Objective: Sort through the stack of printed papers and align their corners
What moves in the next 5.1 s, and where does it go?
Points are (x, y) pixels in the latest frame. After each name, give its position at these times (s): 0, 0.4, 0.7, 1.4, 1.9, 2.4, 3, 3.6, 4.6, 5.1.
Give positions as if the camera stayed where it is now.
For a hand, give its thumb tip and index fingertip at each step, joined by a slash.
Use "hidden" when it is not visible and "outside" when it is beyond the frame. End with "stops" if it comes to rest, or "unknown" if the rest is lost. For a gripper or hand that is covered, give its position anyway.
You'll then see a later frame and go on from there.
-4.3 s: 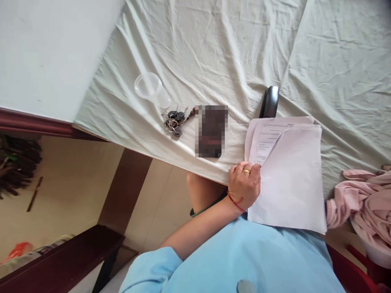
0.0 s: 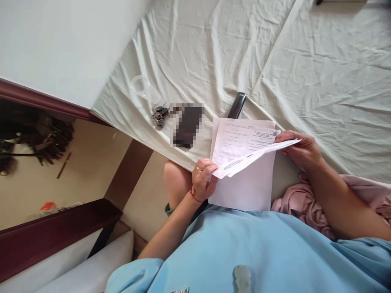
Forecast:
left hand: (216, 175)/(220, 169) (211, 150)/(208, 145) (217, 151)/(214, 147) (208, 152)/(215, 152) (212, 152)/(216, 152) (213, 149)/(217, 149) (213, 145)/(217, 147) (213, 148)/(218, 149) stops
right hand: (281, 146)/(278, 143) (286, 150)/(281, 147) (280, 147)/(276, 144) (277, 139)/(278, 138) (275, 140)/(277, 139) (277, 136)/(282, 142) (278, 139)/(281, 140) (277, 140)/(285, 141) (280, 138)/(289, 139) (278, 137)/(289, 138)

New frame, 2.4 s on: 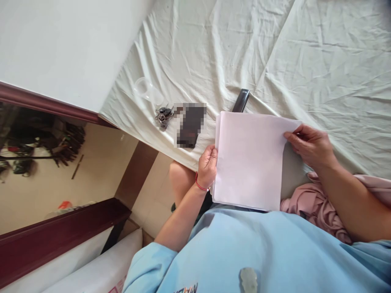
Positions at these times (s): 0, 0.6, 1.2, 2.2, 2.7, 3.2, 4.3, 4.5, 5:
left hand: (216, 149)/(220, 148) (216, 145)/(220, 147) (216, 148)/(222, 148) (218, 148)/(222, 148) (218, 148)/(224, 150) (217, 150)/(223, 154) (223, 151)/(224, 155) (224, 153)/(226, 155) (223, 154)/(227, 148)
right hand: (283, 134)/(289, 139) (284, 137)/(288, 137) (283, 137)/(291, 138) (286, 135)/(296, 136) (284, 134)/(296, 135) (285, 134)/(292, 134) (287, 133)/(293, 128) (291, 132)/(295, 113) (264, 129)/(255, 117)

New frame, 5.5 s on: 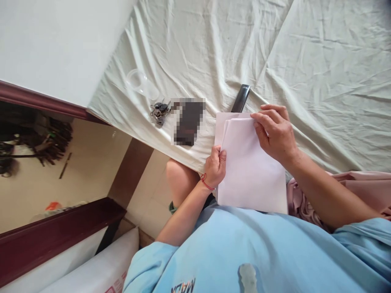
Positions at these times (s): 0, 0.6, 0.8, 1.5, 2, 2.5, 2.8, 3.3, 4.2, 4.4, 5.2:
left hand: (224, 151)/(224, 152) (222, 148)/(225, 151) (226, 146)/(224, 153) (223, 144)/(226, 148) (226, 143)/(229, 146) (227, 145)/(229, 148) (227, 147)/(229, 149) (227, 149)/(229, 149) (229, 150)/(230, 149) (230, 151)/(230, 149) (233, 153)/(234, 150)
right hand: (256, 124)/(247, 117) (258, 121)/(251, 122) (260, 121)/(253, 120) (259, 120)/(253, 122) (261, 120)/(255, 122) (258, 119)/(255, 121) (258, 120)/(254, 121) (258, 119)/(256, 121) (256, 120)/(254, 121) (255, 121)/(251, 121) (256, 125)/(250, 123)

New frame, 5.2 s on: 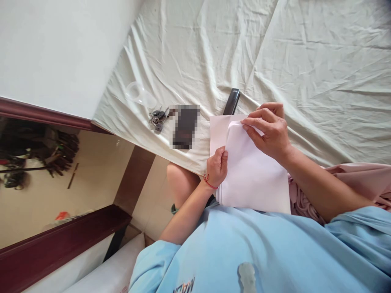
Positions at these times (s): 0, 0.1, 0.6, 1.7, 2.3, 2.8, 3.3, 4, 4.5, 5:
left hand: (226, 153)/(228, 150) (226, 153)/(228, 150) (227, 153)/(228, 149) (231, 156)/(231, 149) (230, 154)/(231, 148) (225, 152)/(224, 159) (218, 152)/(219, 159) (213, 135)/(213, 144) (214, 134)/(219, 143) (220, 139)/(219, 150)
right hand: (245, 125)/(241, 124) (244, 126)/(241, 125) (246, 122)/(243, 124) (248, 121)/(246, 124) (247, 123)/(242, 124) (234, 118)/(232, 124) (227, 122)/(226, 127) (228, 123)/(228, 130) (229, 119)/(228, 126) (228, 120)/(226, 126)

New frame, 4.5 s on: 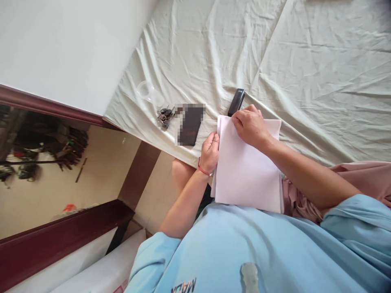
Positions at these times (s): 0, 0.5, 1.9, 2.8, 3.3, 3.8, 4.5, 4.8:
left hand: (219, 131)/(223, 141) (224, 136)/(222, 147) (230, 129)/(229, 136) (229, 128)/(227, 135) (227, 130)/(228, 136) (230, 130)/(228, 135) (225, 134)/(223, 144) (223, 137)/(219, 149)
right hand: (233, 118)/(232, 124) (232, 118)/(231, 125) (247, 108)/(242, 113) (245, 115)/(243, 118) (241, 117)/(231, 105) (246, 118)/(229, 112) (247, 111)/(238, 108) (244, 118)/(242, 123)

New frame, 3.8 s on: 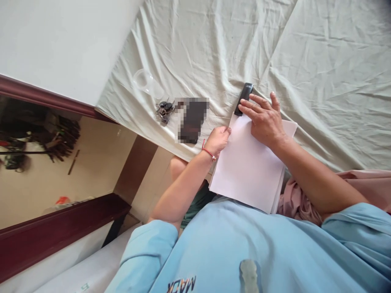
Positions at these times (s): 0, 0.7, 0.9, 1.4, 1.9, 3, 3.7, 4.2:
stack of printed white papers: (252, 162) (252, 162) (251, 165) (245, 160) (239, 144) (261, 138) (268, 135) (264, 138)
left hand: (234, 128)/(232, 134) (229, 132)/(227, 143) (228, 136)/(223, 149) (230, 156)/(230, 161) (220, 150)/(219, 148) (218, 145)/(216, 145) (216, 148)/(221, 145) (219, 143)/(222, 147)
right hand: (254, 116)/(235, 109) (256, 109)/(245, 105) (252, 117)/(249, 122) (256, 117)/(251, 121) (268, 102)/(262, 105) (283, 113)/(285, 114) (289, 112)/(293, 111) (282, 115)/(281, 113)

